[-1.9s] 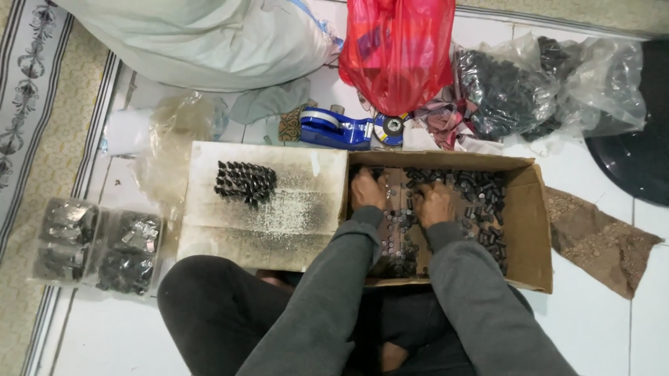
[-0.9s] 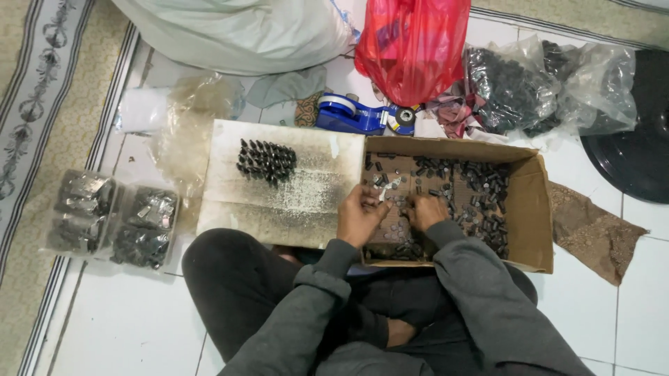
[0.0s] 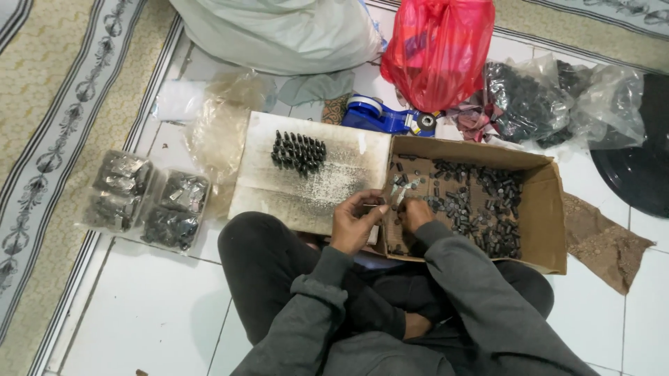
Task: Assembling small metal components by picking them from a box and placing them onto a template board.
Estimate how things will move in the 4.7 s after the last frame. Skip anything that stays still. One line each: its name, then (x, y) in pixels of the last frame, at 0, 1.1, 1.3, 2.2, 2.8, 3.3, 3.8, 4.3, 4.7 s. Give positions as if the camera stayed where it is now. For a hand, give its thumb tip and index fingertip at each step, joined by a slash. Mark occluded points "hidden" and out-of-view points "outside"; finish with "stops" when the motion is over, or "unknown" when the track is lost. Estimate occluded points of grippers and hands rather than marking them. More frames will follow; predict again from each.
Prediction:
small dark metal component: hidden (367, 199) (366, 203) (364, 202) (334, 191) (309, 179) (311, 176) hidden hidden
left hand: (387, 206)/(380, 193) (365, 206)/(358, 198) (367, 207)/(361, 201) (360, 205)/(355, 200) (332, 192)/(323, 187) (311, 186)/(301, 180) (310, 183)/(300, 184) (345, 197)/(341, 193) (400, 198)/(403, 194)
right hand: (401, 214)/(400, 210) (375, 202)/(374, 197) (374, 207)/(371, 203) (365, 207)/(369, 200) (336, 195)/(341, 188) (323, 186)/(317, 176) (319, 185)/(314, 177) (423, 182)/(424, 175) (418, 224)/(417, 217)

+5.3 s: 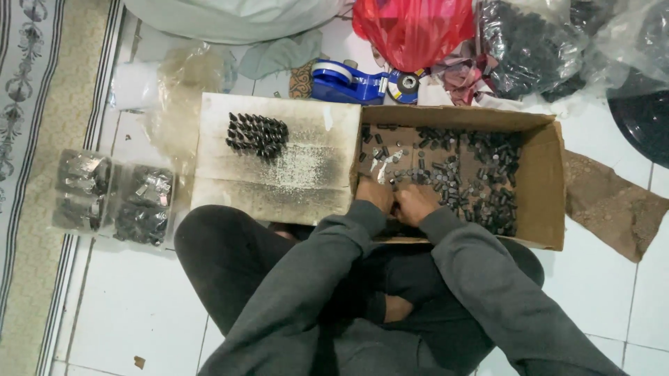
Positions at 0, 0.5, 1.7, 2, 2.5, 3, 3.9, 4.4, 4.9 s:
small dark metal component: hidden hidden (318, 199) (313, 204) (317, 208) (324, 217) (328, 209) (323, 203) (328, 206)
left hand: (382, 198)/(378, 196) (383, 205)/(381, 208) (313, 206)/(307, 194) (310, 209)/(303, 200) (309, 215)/(305, 204) (315, 218)/(312, 210) (315, 219)/(313, 211) (313, 212)/(311, 202) (318, 211)/(316, 203)
right hand: (398, 208)/(397, 201) (396, 205)/(393, 199) (324, 201)/(331, 191) (321, 204)/(322, 198) (327, 209)/(324, 205) (336, 219)/(330, 213) (339, 210)/(349, 207) (328, 207)/(327, 198) (338, 205)/(335, 194)

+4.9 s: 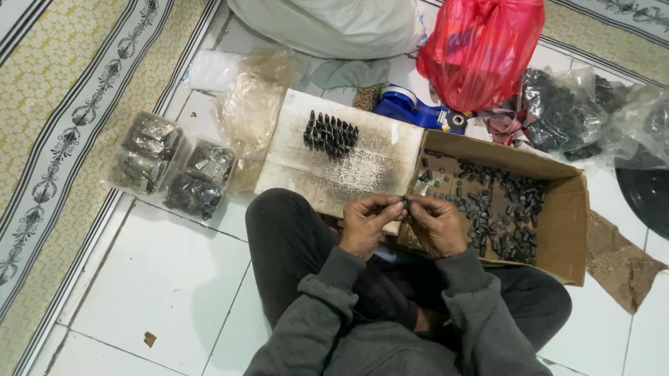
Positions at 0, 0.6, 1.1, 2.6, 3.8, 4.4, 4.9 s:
left hand: (403, 204)/(398, 197) (402, 205)/(397, 199) (399, 204)/(394, 197) (342, 175)/(331, 176) (426, 200)/(426, 197) (430, 180)/(426, 178) (434, 184)/(435, 176)
right hand: (410, 205)/(409, 195) (409, 208)/(406, 198) (406, 206)/(404, 199) (372, 171)/(377, 165) (439, 230)/(438, 222) (439, 232)/(440, 225) (457, 208)/(453, 205)

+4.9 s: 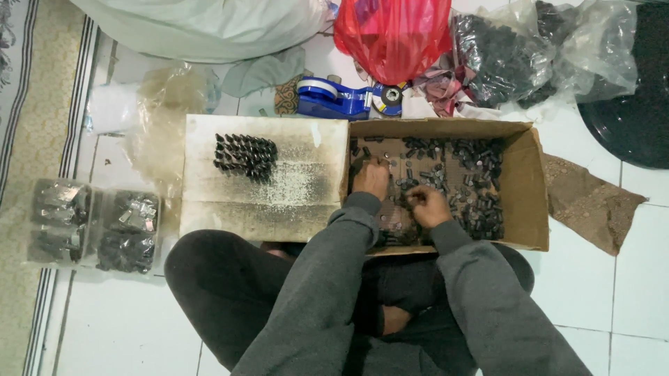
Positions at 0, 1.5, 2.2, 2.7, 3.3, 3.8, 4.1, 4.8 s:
small dark metal component: hidden (362, 217) (335, 242) (335, 239) (276, 207) (269, 187) hidden hidden
left hand: (382, 176)/(383, 167) (350, 226)/(348, 218) (327, 245)/(329, 238) (323, 245)/(327, 237) (267, 220)/(268, 211) (272, 202)/(273, 197) (271, 209)/(270, 205) (384, 222)/(384, 211)
right hand: (412, 197)/(408, 193) (376, 214)/(377, 208) (345, 244)/(341, 241) (340, 239)/(345, 228) (285, 210)/(282, 201) (283, 193)/(290, 190) (290, 196)/(296, 192) (452, 193)/(454, 186)

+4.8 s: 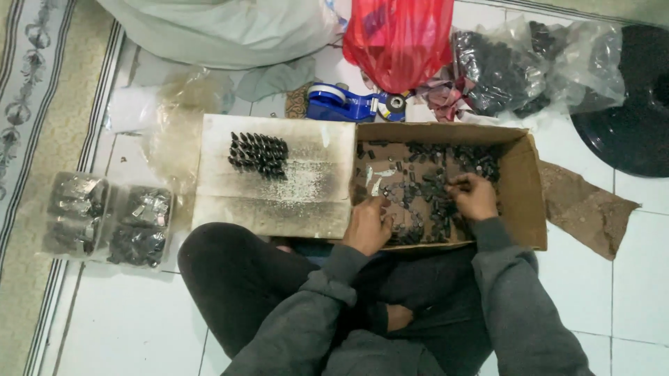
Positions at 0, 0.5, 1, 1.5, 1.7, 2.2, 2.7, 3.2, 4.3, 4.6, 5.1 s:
small dark metal component: hidden hidden hidden (422, 184) (409, 187) (361, 200) (334, 207) (338, 216) (297, 207) (259, 195) (226, 186)
left hand: (388, 215)/(388, 204) (398, 165)/(398, 163) (402, 171)/(397, 163) (372, 190)/(370, 183) (366, 196)/(367, 191) (339, 212)/(335, 201) (327, 212)/(324, 205) (332, 220)/(327, 212) (293, 209)/(283, 204) (252, 210)/(232, 199) (196, 199)/(215, 191)
right hand: (452, 191)/(454, 184) (435, 176)/(437, 179) (420, 169)/(425, 161) (422, 185)/(424, 172) (410, 191)/(413, 185) (367, 208)/(369, 194) (345, 210)/(345, 206) (347, 219)/(346, 217) (301, 210)/(304, 204) (273, 198)/(265, 192) (248, 199)/(240, 200)

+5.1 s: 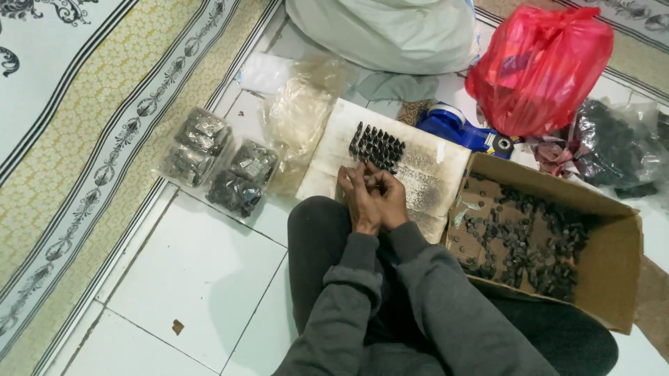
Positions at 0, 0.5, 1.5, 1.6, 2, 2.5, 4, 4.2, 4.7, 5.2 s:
small dark metal component: hidden hidden hidden hidden hidden hidden (503, 224) (492, 230) (461, 238) (464, 240)
left hand: (351, 166)/(343, 165) (357, 168)/(348, 164) (496, 238)/(492, 227) (496, 236)/(489, 227) (490, 219)/(481, 210) (491, 203)/(487, 191) (498, 230)/(493, 221) (486, 234)/(482, 223) (460, 242)/(455, 235) (461, 241)/(455, 232)
right hand: (371, 182)/(366, 181) (372, 184)/(368, 185) (521, 211)/(527, 205) (520, 214)/(519, 209) (521, 212)/(520, 207) (506, 215)/(509, 208) (509, 227)/(512, 223) (493, 233)/(498, 230) (467, 243)/(467, 241) (469, 245)/(472, 242)

